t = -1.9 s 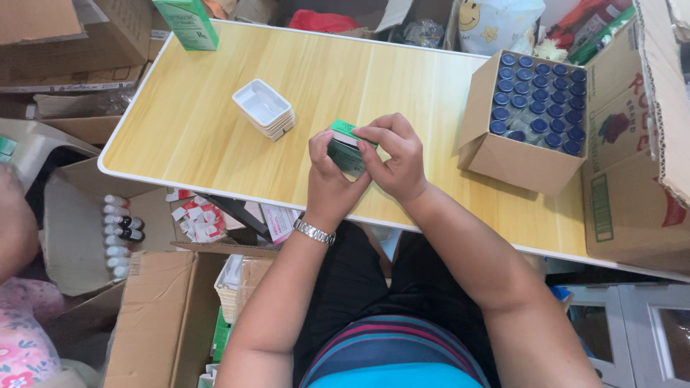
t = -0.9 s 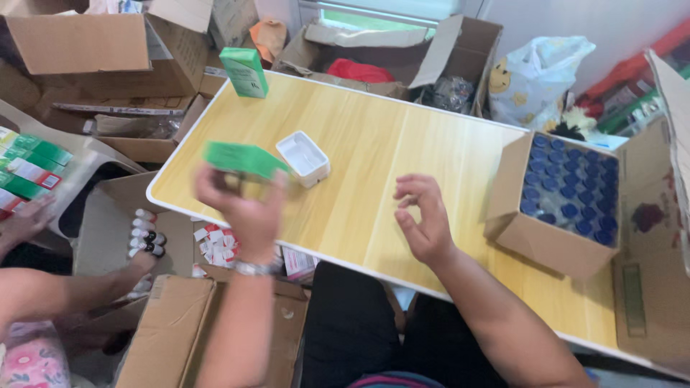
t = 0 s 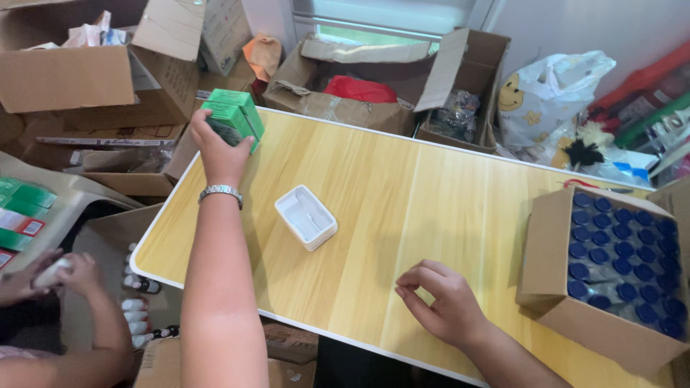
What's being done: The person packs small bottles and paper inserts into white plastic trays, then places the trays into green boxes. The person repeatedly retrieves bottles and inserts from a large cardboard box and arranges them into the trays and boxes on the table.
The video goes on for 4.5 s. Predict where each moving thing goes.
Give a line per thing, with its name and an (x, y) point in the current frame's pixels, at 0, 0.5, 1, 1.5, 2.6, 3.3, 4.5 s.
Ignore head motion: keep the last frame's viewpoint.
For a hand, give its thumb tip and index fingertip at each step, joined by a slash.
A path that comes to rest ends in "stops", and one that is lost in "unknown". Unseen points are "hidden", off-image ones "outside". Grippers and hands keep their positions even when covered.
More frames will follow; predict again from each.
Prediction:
white plastic tray: hidden hidden hidden hidden outside (363, 377) (406, 305)
left hand: (251, 138)/(208, 108) (221, 224)/(172, 196) outside outside outside (319, 370)/outside (390, 330)/(383, 315)
right hand: (403, 289)/(404, 286) (395, 290)/(403, 288) outside outside outside (398, 387)/outside (418, 316)/(425, 274)

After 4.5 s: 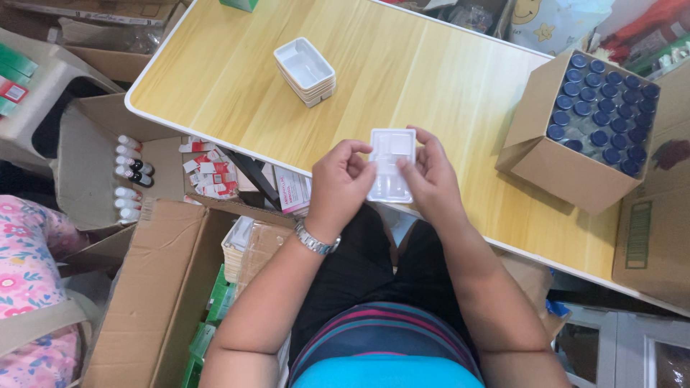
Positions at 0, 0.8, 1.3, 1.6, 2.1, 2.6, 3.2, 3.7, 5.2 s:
white plastic tray: (391, 165) (397, 150) (397, 150) (397, 150) (397, 150) (397, 150) (397, 150) (397, 150) (433, 83)
large cardboard box of green cartons: (189, 296) (189, 296) (174, 323) (186, 312) (166, 321) (159, 322) (166, 318) (168, 315) (230, 234)
left hand: (375, 164)/(371, 152) (224, 251)/(200, 241) (253, 377)/(262, 357) (232, 366)/(258, 355) (194, 364)/(189, 348) (250, 333)/(230, 319) (216, 351)/(200, 339) (214, 359)/(203, 348) (422, 131)/(430, 80)
right hand: (402, 160)/(413, 126) (428, 156)/(441, 141) (259, 316)/(234, 313) (278, 325)/(266, 316) (277, 320)/(263, 315) (273, 322)/(259, 315) (275, 322)/(260, 314) (274, 325)/(259, 315) (472, 191)/(510, 162)

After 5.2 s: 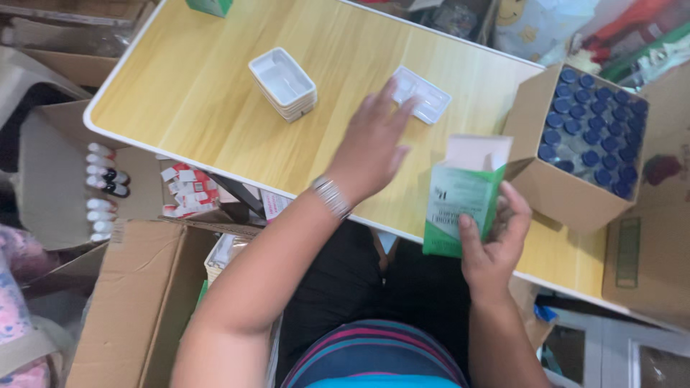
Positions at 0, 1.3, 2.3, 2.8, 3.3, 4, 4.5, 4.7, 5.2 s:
white plastic tray: (420, 95) (290, 75) (279, 64) (404, 138) (399, 145) (321, 125) (185, 240) (186, 251) hidden
open green medicine box: (464, 203) (439, 218) (439, 214) (431, 207) (437, 214) (443, 188) stops
left hand: (408, 149)/(416, 96) (303, 102)/(308, 68) (300, 98)/(283, 54) (406, 181)/(420, 124) (402, 200)/(412, 116) (270, 115)/(353, 111) (196, 235)/(168, 230) (164, 249)/(174, 265) (203, 240)/(192, 234)
right hand: (462, 215)/(502, 185) (445, 232)/(469, 204) (444, 225)/(470, 196) (448, 206)/(447, 179) (451, 213)/(450, 183) (445, 205)/(460, 179) (449, 202)/(458, 190) (449, 206)/(459, 191) (422, 228)/(452, 182)

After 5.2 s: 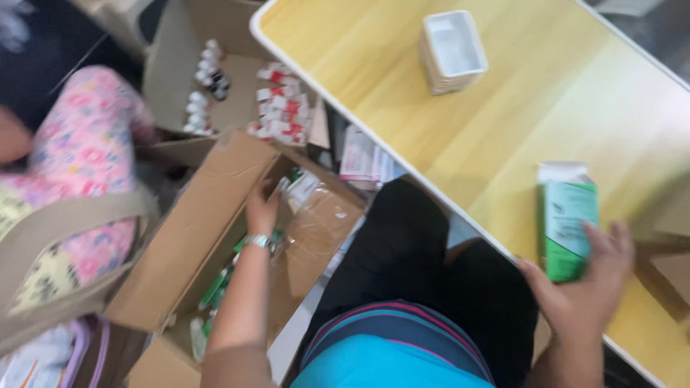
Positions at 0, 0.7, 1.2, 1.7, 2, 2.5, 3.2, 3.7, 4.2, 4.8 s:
open green medicine box: (568, 226) (502, 308) (489, 341) (507, 348) (495, 368) (490, 369) (494, 371) (496, 373) (502, 271) (522, 272)
left hand: (278, 189)/(269, 180) (500, 343)/(470, 206) (477, 356)/(490, 261) (481, 370)/(508, 311) (471, 387)/(509, 309) (465, 387)/(505, 306) (473, 348)/(482, 306) (476, 355)/(494, 258) (455, 235)/(468, 205) (454, 219)/(496, 231)
right hand: (525, 264)/(588, 231) (503, 378)/(541, 291) (495, 328)/(516, 302) (491, 347)/(522, 329) (503, 337)/(513, 310) (495, 341)/(505, 332) (491, 328)/(499, 310) (494, 335)/(493, 318) (534, 330)/(588, 264) (554, 297)/(565, 274)

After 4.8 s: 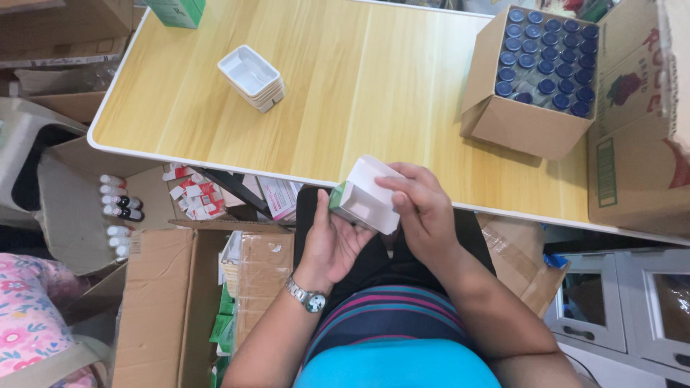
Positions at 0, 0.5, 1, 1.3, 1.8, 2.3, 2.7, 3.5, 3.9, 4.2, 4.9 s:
open green medicine box: (363, 198) (375, 222) (374, 205) (368, 162) (373, 109) stops
stack of white plastic trays: (251, 78) (251, 78) (251, 78) (251, 78) (253, 77) (281, 122) (282, 118) (256, 107) (260, 102) (251, 113) (255, 114)
left hand: (321, 191)/(363, 184) (360, 236)/(324, 190) (361, 218)/(344, 186) (325, 156)/(303, 129) (263, 94)/(258, 95) (286, 130)/(281, 135) (284, 119)/(283, 127) (282, 127)/(279, 125) (278, 126)/(235, 90) (282, 137)/(212, 116) (285, 149)/(250, 112)
right hand: (390, 203)/(385, 183) (374, 232)/(379, 188) (383, 211)/(412, 185) (380, 147)/(404, 136) (372, 86)/(412, 49) (276, 155)/(298, 103) (284, 147)/(292, 120) (289, 134)/(292, 122) (286, 139)/(286, 124) (273, 136)/(266, 117) (267, 137)/(266, 134)

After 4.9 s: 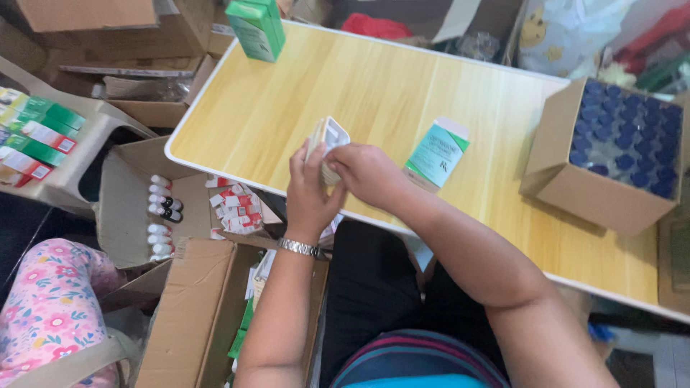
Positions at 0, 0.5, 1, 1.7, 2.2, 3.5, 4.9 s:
stack of white plastic trays: (329, 145) (337, 138) (333, 143) (312, 148) (299, 112) stops
white plastic tray: hidden hidden hidden (343, 118) (389, 171) (376, 158) (375, 168)
small blue-capped bottle: hidden hidden hidden hidden hidden (591, 150) (369, 175)
left hand: (346, 178)/(321, 142) (328, 166)/(322, 142) (329, 163)/(321, 144) (289, 157)/(288, 135) (289, 132)/(267, 116) (368, 189)/(365, 182) (385, 196)/(368, 175)
right hand: (332, 166)/(331, 163) (330, 167)/(331, 162) (331, 167)/(331, 164) (362, 134)/(358, 125) (386, 205)/(388, 198) (592, 158)/(607, 137) (428, 156)/(450, 114)

